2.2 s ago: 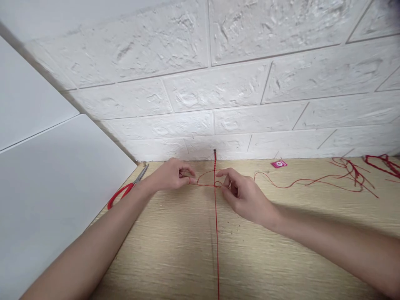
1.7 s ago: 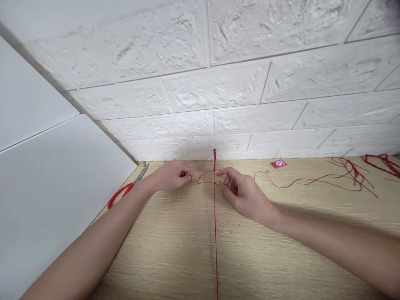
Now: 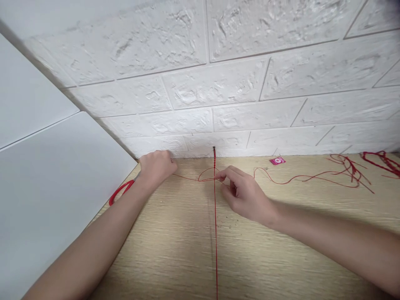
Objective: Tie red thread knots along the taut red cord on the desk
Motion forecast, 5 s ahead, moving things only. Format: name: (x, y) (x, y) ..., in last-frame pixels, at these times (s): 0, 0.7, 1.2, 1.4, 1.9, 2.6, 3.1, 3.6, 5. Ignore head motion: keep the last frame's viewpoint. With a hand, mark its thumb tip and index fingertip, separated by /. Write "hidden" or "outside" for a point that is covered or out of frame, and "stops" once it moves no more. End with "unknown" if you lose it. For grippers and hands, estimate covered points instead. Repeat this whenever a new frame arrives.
thin red knotting thread: (210, 179) (211, 177) (210, 176) (210, 176) (213, 175) (213, 177) (213, 177) (212, 178) (214, 170)
left hand: (170, 162)/(168, 162) (200, 174)/(201, 170) (194, 182)/(190, 182) (190, 176)/(184, 175) (192, 177)/(194, 167) (189, 180)/(189, 175) (184, 178)/(184, 173) (203, 176)/(205, 161) (209, 169)/(215, 158)
right hand: (228, 187)/(216, 180) (232, 183)/(224, 177) (225, 176)/(228, 179) (226, 176)/(232, 178) (223, 174)/(227, 176) (224, 175)/(228, 178) (226, 176)/(229, 179) (226, 182)/(222, 179) (222, 175)/(215, 157)

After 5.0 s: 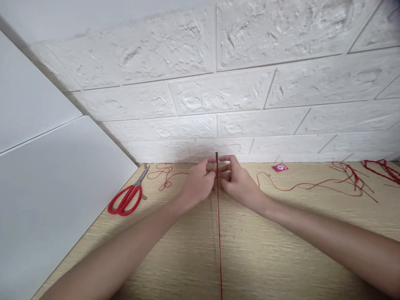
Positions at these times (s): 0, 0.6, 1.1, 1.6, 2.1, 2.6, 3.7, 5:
left hand: (211, 175)/(218, 164) (212, 177)/(216, 167) (213, 177)/(215, 177) (213, 177)/(211, 184) (213, 177)/(211, 184) (214, 177)/(211, 185) stops
right hand: (225, 182)/(218, 162) (224, 179)/(215, 167) (224, 179)/(220, 177) (224, 180)/(224, 184) stops

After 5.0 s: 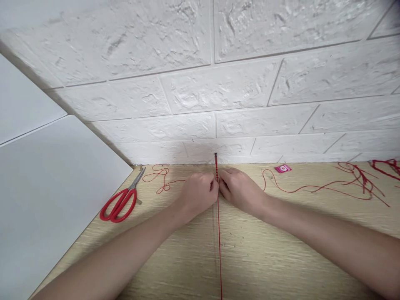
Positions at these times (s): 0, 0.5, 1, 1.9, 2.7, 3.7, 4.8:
thin red knotting thread: (217, 181) (218, 178) (218, 173) (218, 172) (217, 173) (216, 178) (218, 177)
left hand: (214, 180)/(210, 191) (215, 174)/(213, 181) (219, 175)/(215, 182) (219, 174)/(217, 184) (218, 176)/(217, 185) (210, 176)/(205, 187) (217, 190)/(212, 198)
right hand: (222, 181)/(222, 187) (225, 176)/(225, 179) (217, 167)/(220, 177) (218, 167)/(220, 177) (220, 171)/(217, 176) (221, 178)/(222, 183) (217, 173)/(231, 185)

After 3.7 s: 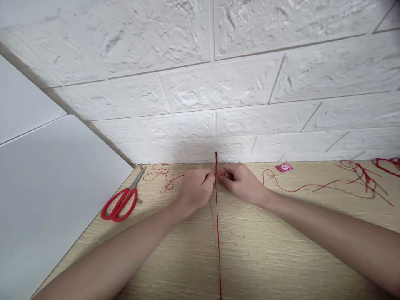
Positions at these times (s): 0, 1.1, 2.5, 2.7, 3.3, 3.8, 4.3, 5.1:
left hand: (211, 175)/(206, 186) (218, 189)/(212, 197) (213, 172)/(212, 178) (211, 167)/(210, 174) (211, 162)/(210, 165) (211, 161)/(210, 165) (213, 161)/(212, 165) (157, 150)/(142, 165)
right hand: (222, 177)/(223, 183) (218, 172)/(232, 184) (226, 176)/(229, 181) (225, 176)/(226, 178) (231, 167)/(227, 161) (232, 154)/(234, 149) (231, 156)/(231, 159) (316, 156)/(313, 162)

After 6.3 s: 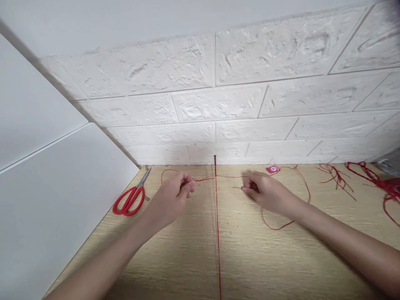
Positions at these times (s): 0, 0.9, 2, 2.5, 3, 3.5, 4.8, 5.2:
thin red knotting thread: (217, 176) (217, 176) (219, 176) (219, 178) (220, 181) (218, 182) stops
right hand: (247, 189)/(252, 191) (249, 174)/(245, 169) (234, 201)/(235, 203) (230, 197)/(230, 201) (227, 187)/(223, 189) (227, 186)/(224, 189) (229, 187)/(231, 194) (228, 188)/(231, 195)

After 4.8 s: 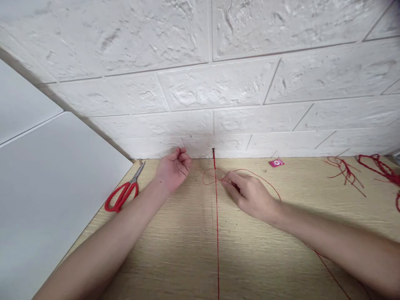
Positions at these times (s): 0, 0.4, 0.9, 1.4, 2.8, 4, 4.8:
left hand: (182, 148)/(185, 151) (197, 177)/(196, 180) (179, 147)/(181, 149) (193, 170)/(187, 177) (191, 154)/(188, 156) (209, 177)/(207, 179) (210, 175)/(200, 181)
right hand: (227, 183)/(229, 191) (227, 184)/(229, 191) (226, 184)/(228, 189) (226, 186)/(226, 191) (229, 180)/(229, 180) (227, 176)/(228, 178) (227, 175)/(236, 180)

